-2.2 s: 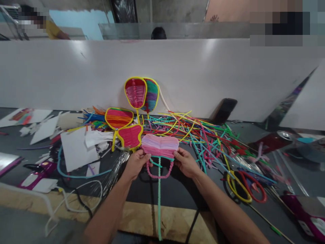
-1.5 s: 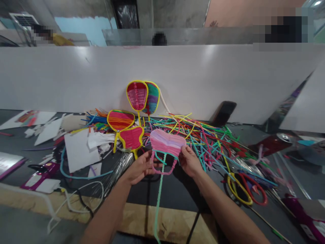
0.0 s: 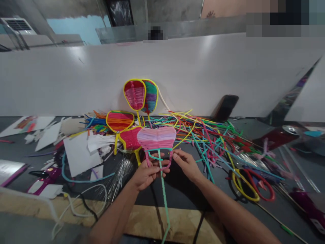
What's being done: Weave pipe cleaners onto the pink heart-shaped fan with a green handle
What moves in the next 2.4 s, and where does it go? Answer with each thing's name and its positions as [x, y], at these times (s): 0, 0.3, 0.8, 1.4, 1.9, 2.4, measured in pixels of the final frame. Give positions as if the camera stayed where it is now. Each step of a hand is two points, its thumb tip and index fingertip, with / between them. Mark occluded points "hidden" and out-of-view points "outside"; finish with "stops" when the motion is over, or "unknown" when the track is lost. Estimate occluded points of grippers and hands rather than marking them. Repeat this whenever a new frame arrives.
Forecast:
pink heart-shaped fan with green handle: [157, 144] [159, 144] [161, 150] [170, 146] [161, 151] [160, 147]
teal pipe cleaner: [159, 152] [160, 153] [162, 159] [168, 154] [151, 157] [152, 154]
left hand: [162, 168]/[164, 156] [164, 168]/[165, 157] [154, 155]/[157, 157] [158, 159]/[154, 147] [157, 168]/[153, 157] [156, 165]/[152, 156]
right hand: [173, 155]/[169, 154] [173, 155]/[172, 156] [174, 156]/[173, 159] [176, 156]/[174, 156] [185, 148]/[182, 146] [170, 160]/[169, 163]

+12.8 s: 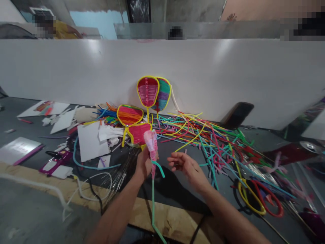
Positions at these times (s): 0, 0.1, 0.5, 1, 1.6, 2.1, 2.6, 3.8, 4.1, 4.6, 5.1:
pink heart-shaped fan with green handle: hidden [165, 150] [170, 149] [163, 145] [161, 144] [162, 145] [162, 145] [159, 144] [162, 146] [170, 142] [170, 143]
teal pipe cleaner: hidden [168, 164] [168, 158] [168, 153] [170, 152] [174, 155] [175, 153] [169, 151] [172, 154] [173, 149] [172, 151]
right hand: [184, 161]/[172, 156] [176, 172]/[168, 159] [175, 165]/[174, 164] [179, 157]/[178, 151] [175, 158]/[172, 157] [179, 158]/[179, 148] [181, 155]/[180, 148] [176, 159]/[175, 150] [178, 155]/[177, 155] [184, 151]/[185, 151] [184, 150]/[184, 152]

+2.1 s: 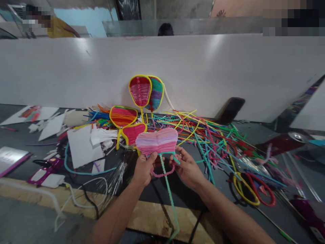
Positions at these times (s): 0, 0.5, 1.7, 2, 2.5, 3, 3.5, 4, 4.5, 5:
pink heart-shaped fan with green handle: [157, 146] [157, 146] [154, 145] [157, 146] [165, 142] [165, 143] [171, 152] [163, 159] [161, 163] [161, 165]
teal pipe cleaner: [170, 155] [170, 153] [165, 151] [167, 154] [168, 149] [167, 151] [168, 160] [156, 168] [155, 168] [158, 172]
left hand: [158, 152]/[156, 149] [159, 152]/[157, 149] [156, 151]/[155, 149] [159, 152]/[157, 152] [155, 149]/[154, 152] [156, 151]/[156, 153] [155, 153]/[155, 149] [157, 173]/[158, 158] [150, 166]/[149, 160] [147, 165]/[146, 163]
right hand: [175, 157]/[174, 147] [176, 155]/[175, 148] [172, 159]/[170, 150] [174, 155]/[173, 154] [179, 150]/[180, 150] [179, 149]/[179, 151] [181, 164]/[179, 159] [168, 175]/[164, 166] [255, 175]/[248, 169] [244, 179]/[247, 173]

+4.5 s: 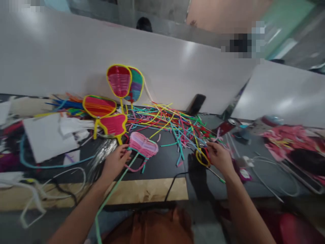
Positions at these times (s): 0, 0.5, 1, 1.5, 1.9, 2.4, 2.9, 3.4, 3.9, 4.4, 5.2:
pink heart-shaped fan with green handle: [142, 148] [143, 149] [141, 149] [142, 149] [144, 147] [146, 146] [146, 153] [132, 140] [140, 137] [142, 138] [144, 128]
scissors with yellow and red handles: [204, 155] [206, 157] [218, 155] [203, 157] [158, 161] [152, 159] [171, 149] [172, 159] [162, 155] [164, 155] [184, 144]
teal pipe cleaner: [137, 152] [140, 155] [138, 156] [140, 156] [139, 154] [140, 155] [143, 160] [132, 146] [140, 143] [143, 144] [144, 133]
left hand: [132, 150]/[131, 147] [130, 149]/[128, 150] [126, 149]/[126, 152] [129, 157]/[127, 145] [133, 158]/[127, 143] [135, 158]/[129, 144] [138, 158]/[136, 150] [120, 143]/[123, 142] [130, 143]/[134, 140] [135, 145]/[137, 144] [136, 130]/[135, 131]
right hand: [210, 147]/[206, 145] [205, 154]/[207, 150] [219, 155]/[216, 149] [199, 160]/[198, 146] [163, 165]/[156, 154] [157, 163]/[150, 152] [168, 151]/[169, 141] [175, 162]/[171, 153] [160, 157]/[161, 147] [164, 157]/[163, 148] [156, 140]/[155, 142]

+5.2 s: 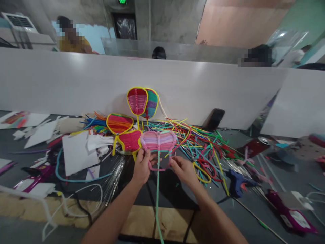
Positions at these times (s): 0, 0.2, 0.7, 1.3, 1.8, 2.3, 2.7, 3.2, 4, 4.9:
pink heart-shaped fan with green handle: [159, 145] [162, 148] [166, 152] [168, 152] [176, 164] [174, 159] [169, 158] [151, 146] [152, 147] [153, 148]
teal pipe cleaner: [159, 151] [162, 154] [165, 158] [166, 158] [168, 172] [173, 167] [168, 165] [155, 151] [154, 153] [154, 154]
left hand: [151, 148]/[150, 148] [160, 156]/[156, 150] [162, 157]/[160, 154] [162, 157]/[159, 150] [170, 171]/[168, 172] [162, 159]/[168, 164] [166, 164]/[162, 159] [152, 151]/[147, 149] [152, 152]/[147, 150] [153, 153]/[149, 151]
right hand: [172, 159]/[170, 160] [171, 160]/[173, 171] [175, 159]/[173, 166] [176, 159]/[173, 164] [176, 161]/[176, 150] [184, 154]/[181, 152] [180, 155]/[178, 153] [185, 152]/[182, 150] [200, 141]/[198, 142] [193, 143]/[190, 140]

